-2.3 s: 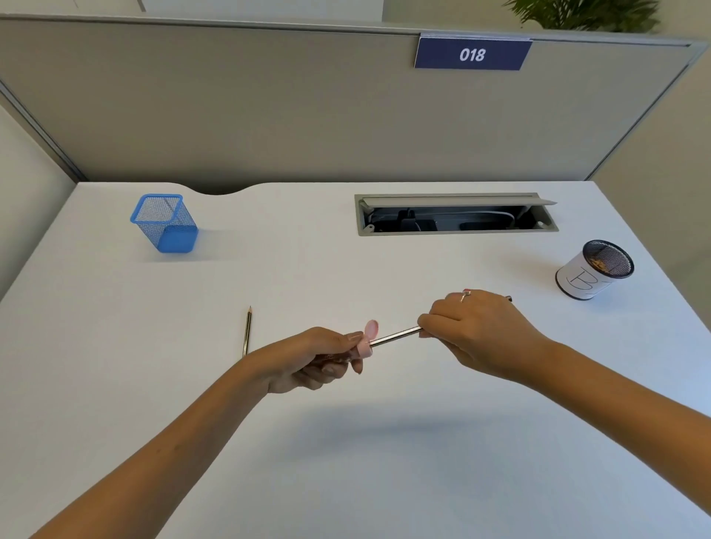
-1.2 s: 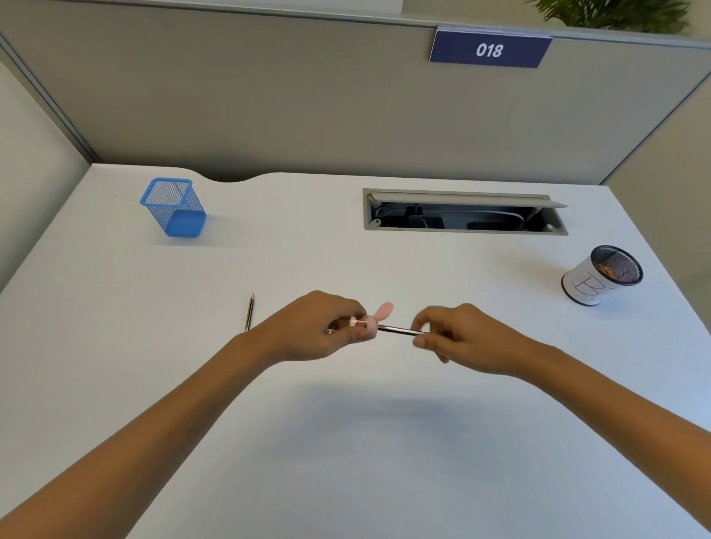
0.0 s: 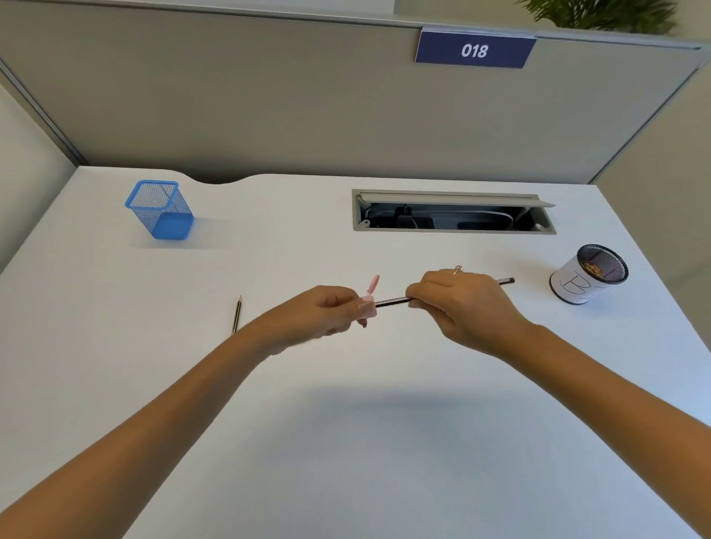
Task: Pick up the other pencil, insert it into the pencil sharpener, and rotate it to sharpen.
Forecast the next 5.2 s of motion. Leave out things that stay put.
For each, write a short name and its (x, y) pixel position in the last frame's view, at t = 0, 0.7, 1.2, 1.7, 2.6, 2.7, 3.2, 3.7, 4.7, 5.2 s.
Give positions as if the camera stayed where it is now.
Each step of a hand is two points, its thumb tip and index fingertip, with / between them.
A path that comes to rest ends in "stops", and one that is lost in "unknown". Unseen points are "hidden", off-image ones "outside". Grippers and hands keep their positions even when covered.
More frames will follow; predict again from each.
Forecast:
black and silver pencil: (417, 298) (413, 312) (410, 334) (407, 324) (415, 321) (414, 318) (407, 331) (416, 322) (424, 316) (425, 324)
pink pencil sharpener head: (368, 304) (368, 325) (377, 332) (374, 329) (371, 329) (370, 328) (375, 332) (351, 320) (353, 323) (363, 323)
clear plastic sharpener shavings tube: hidden (345, 335) (354, 331) (353, 331) (352, 330) (352, 328) (359, 335) (334, 324) (334, 324) (343, 322)
left hand: (374, 301)/(368, 324) (369, 313)/(368, 345) (380, 336)/(366, 339) (379, 330)/(371, 348) (375, 329)/(376, 341) (374, 328)/(378, 340) (373, 342)/(366, 334) (353, 323)/(357, 331) (353, 322)/(360, 332) (365, 324)/(358, 338)
right hand: (413, 296)/(414, 301) (405, 313)/(408, 315) (399, 339)/(400, 337) (403, 322)/(412, 331) (415, 326)/(413, 323) (415, 316)/(420, 320) (404, 325)/(410, 342) (417, 320)/(411, 333) (474, 324)/(439, 303) (430, 318)/(446, 337)

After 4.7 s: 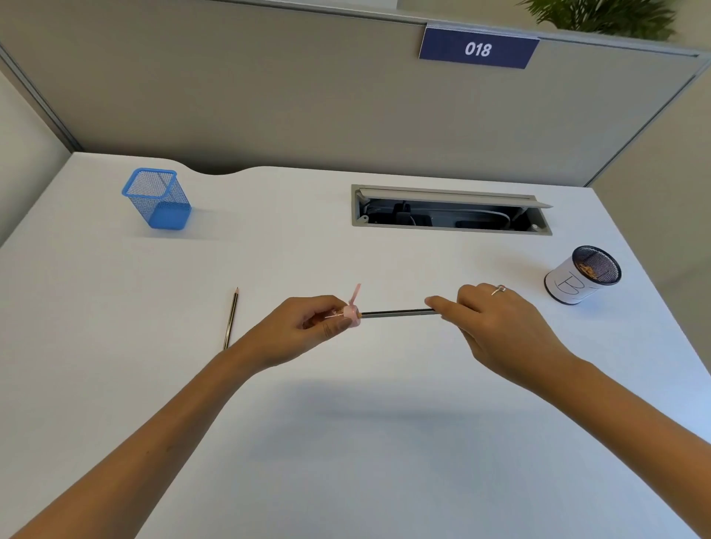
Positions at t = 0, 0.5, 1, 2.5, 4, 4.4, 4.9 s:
black and silver pencil: (422, 311) (423, 319) (416, 316) (427, 328) (413, 326) (419, 318) (409, 316)
pink pencil sharpener head: (352, 316) (362, 316) (358, 331) (362, 320) (376, 321) (371, 333) (371, 316)
clear plastic sharpener shavings tube: (333, 317) (342, 315) (332, 339) (341, 318) (355, 321) (349, 341) (351, 316)
left hand: (352, 315)/(359, 325) (364, 317)/(356, 331) (359, 318)/(352, 354) (362, 328)/(360, 327) (375, 331)/(372, 328) (375, 319)/(369, 354) (372, 320)/(370, 324)
right hand: (471, 320)/(437, 298) (428, 313)/(443, 332) (426, 305)/(430, 309) (415, 338)/(419, 324) (413, 316)/(429, 343) (422, 316)/(421, 316) (411, 304)/(420, 321)

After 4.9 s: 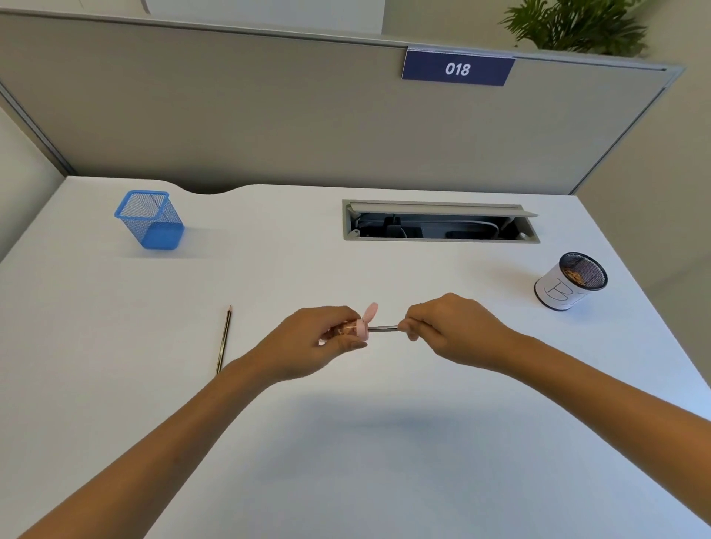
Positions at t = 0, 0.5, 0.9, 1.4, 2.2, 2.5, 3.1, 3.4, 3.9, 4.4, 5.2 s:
black and silver pencil: (400, 328) (413, 318) (411, 314) (397, 332) (419, 326) (416, 333) (405, 321) (396, 326) (403, 323) (425, 326) (422, 327)
pink pencil sharpener head: (362, 329) (347, 317) (349, 318) (364, 332) (356, 337) (362, 329) (358, 322) (355, 320) (361, 326) (339, 323) (357, 321)
clear plastic sharpener shavings tube: (342, 330) (327, 321) (328, 320) (342, 336) (331, 345) (340, 329) (339, 323) (333, 322) (327, 325) (321, 329) (343, 340)
left hand: (363, 333)/(362, 337) (348, 317)/(348, 328) (350, 317)/(356, 328) (363, 336)/(357, 342) (358, 324)/(351, 360) (361, 335)/(353, 337) (363, 323)/(354, 336) (354, 323)/(349, 325) (365, 324)/(360, 345) (342, 326)/(341, 335) (359, 321)/(365, 331)
right hand: (402, 316)/(411, 333) (414, 304)/(421, 330) (408, 312)/(410, 315) (394, 325)/(411, 348) (422, 320)/(435, 319) (413, 327)/(434, 356) (404, 315)/(413, 327) (394, 324)/(402, 341) (403, 316)/(410, 324) (425, 315)/(439, 345) (418, 334)/(426, 336)

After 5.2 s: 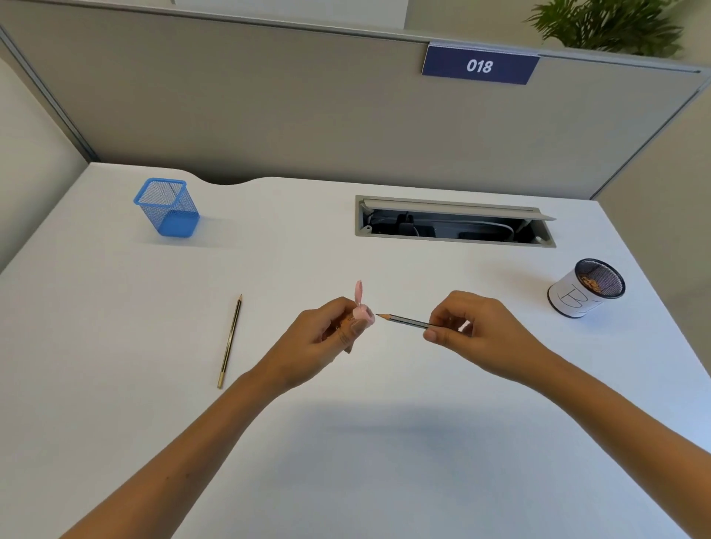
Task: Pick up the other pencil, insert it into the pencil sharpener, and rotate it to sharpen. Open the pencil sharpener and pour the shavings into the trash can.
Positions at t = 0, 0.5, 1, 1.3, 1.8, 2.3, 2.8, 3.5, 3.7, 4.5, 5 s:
black and silver pencil: (429, 326) (356, 333) (257, 336) (245, 340) stops
pink pencil sharpener head: (363, 316) (267, 317) (182, 320) (187, 318) (184, 315) (216, 311) (319, 309) (477, 300) (501, 305) (441, 337) (439, 333)
clear plastic sharpener shavings tube: (349, 335) (266, 345) (182, 342) (186, 339) (183, 337) (202, 333) (310, 336) (471, 327) (486, 333) hidden hidden
left hand: (365, 316)/(371, 326) (269, 315)/(282, 326) (185, 315)/(196, 334) (189, 317)/(198, 326) (184, 313)/(198, 318) (210, 305)/(222, 323) (308, 301)/(321, 331) (466, 295)/(472, 305) (485, 305)/(468, 312) (437, 332)/(438, 341) (434, 329)/(433, 336)
right hand: (424, 333)/(432, 335) (348, 322)/(348, 326) (252, 331)/(254, 328) (239, 332)/(243, 327) (232, 315)/(241, 313) (224, 287)/(213, 284) (319, 321)/(315, 298) (471, 323)/(466, 298) (491, 324)/(484, 306) (445, 334)/(439, 361) (444, 331)/(430, 354)

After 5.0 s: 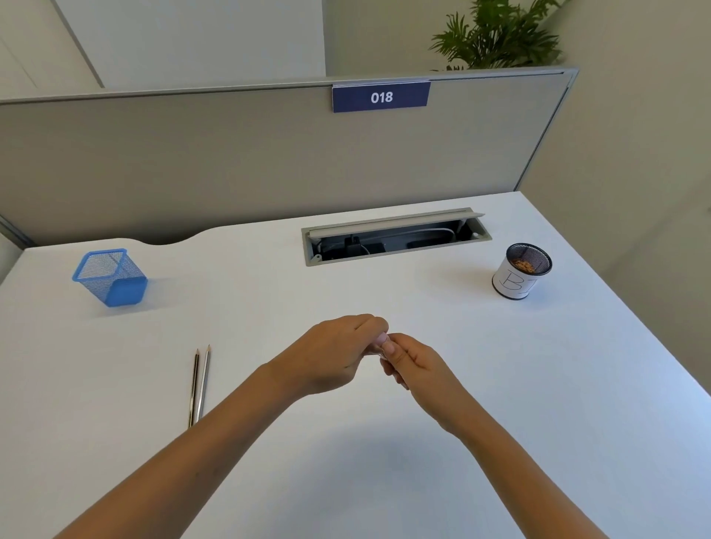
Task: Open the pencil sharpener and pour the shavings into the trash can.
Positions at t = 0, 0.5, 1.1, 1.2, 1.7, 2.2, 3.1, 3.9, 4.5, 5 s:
pink pencil sharpener head: (380, 341) (426, 327) (478, 324) (480, 322) (487, 306) (518, 264) (525, 245) (526, 237) (524, 237) (521, 233)
clear plastic sharpener shavings tube: hidden hidden hidden hidden (506, 313) (538, 275) (546, 251) (558, 246) (549, 253) (555, 246)
left hand: (375, 338)/(376, 346) (430, 324)/(426, 332) (488, 318)/(481, 330) (490, 317)/(483, 329) (498, 304)/(495, 304) (530, 262)/(523, 260) (531, 242)/(531, 241) (529, 239)/(534, 227) (532, 235)/(530, 229) (530, 232)/(526, 227)
right hand: (382, 338)/(377, 363) (432, 325)/(426, 345) (482, 330)/(478, 337) (486, 330)/(478, 333) (499, 319)/(494, 312) (523, 278)/(520, 266) (546, 256)/(543, 243) (546, 251)/(549, 230) (545, 258)/(532, 240) (550, 254)/(553, 232)

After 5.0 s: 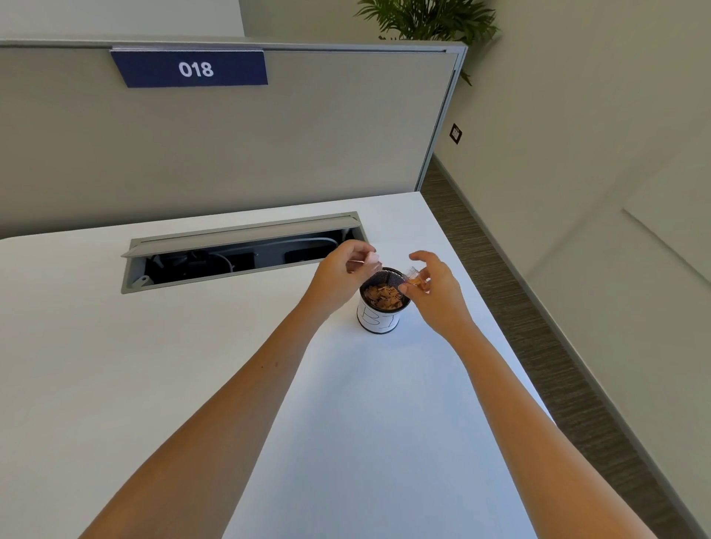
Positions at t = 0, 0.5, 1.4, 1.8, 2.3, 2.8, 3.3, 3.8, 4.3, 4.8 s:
pink pencil sharpener head: (371, 259) (325, 314) (329, 331) (329, 331) (329, 331) (329, 331) (329, 331) (329, 331) (329, 331) hidden
clear plastic sharpener shavings tube: (409, 277) (402, 275) (404, 277) (400, 279) (392, 276) (395, 275) (397, 268) (395, 271) (389, 271) (339, 317)
left hand: (376, 260)/(376, 252) (329, 318)/(328, 304) (326, 345)/(302, 328) (324, 348)/(303, 328) (323, 350)/(302, 328) (323, 351)/(303, 329) (321, 351)/(303, 329) (322, 350)/(303, 329) (321, 352)/(303, 332) (305, 317)/(331, 314)
right hand: (402, 286)/(408, 258) (395, 278)/(402, 265) (392, 278)/(398, 264) (395, 289)/(402, 265) (388, 283)/(400, 262) (390, 280)/(396, 264) (392, 277)/(401, 257) (393, 276)/(393, 257) (396, 277)/(403, 253) (346, 334)/(337, 326)

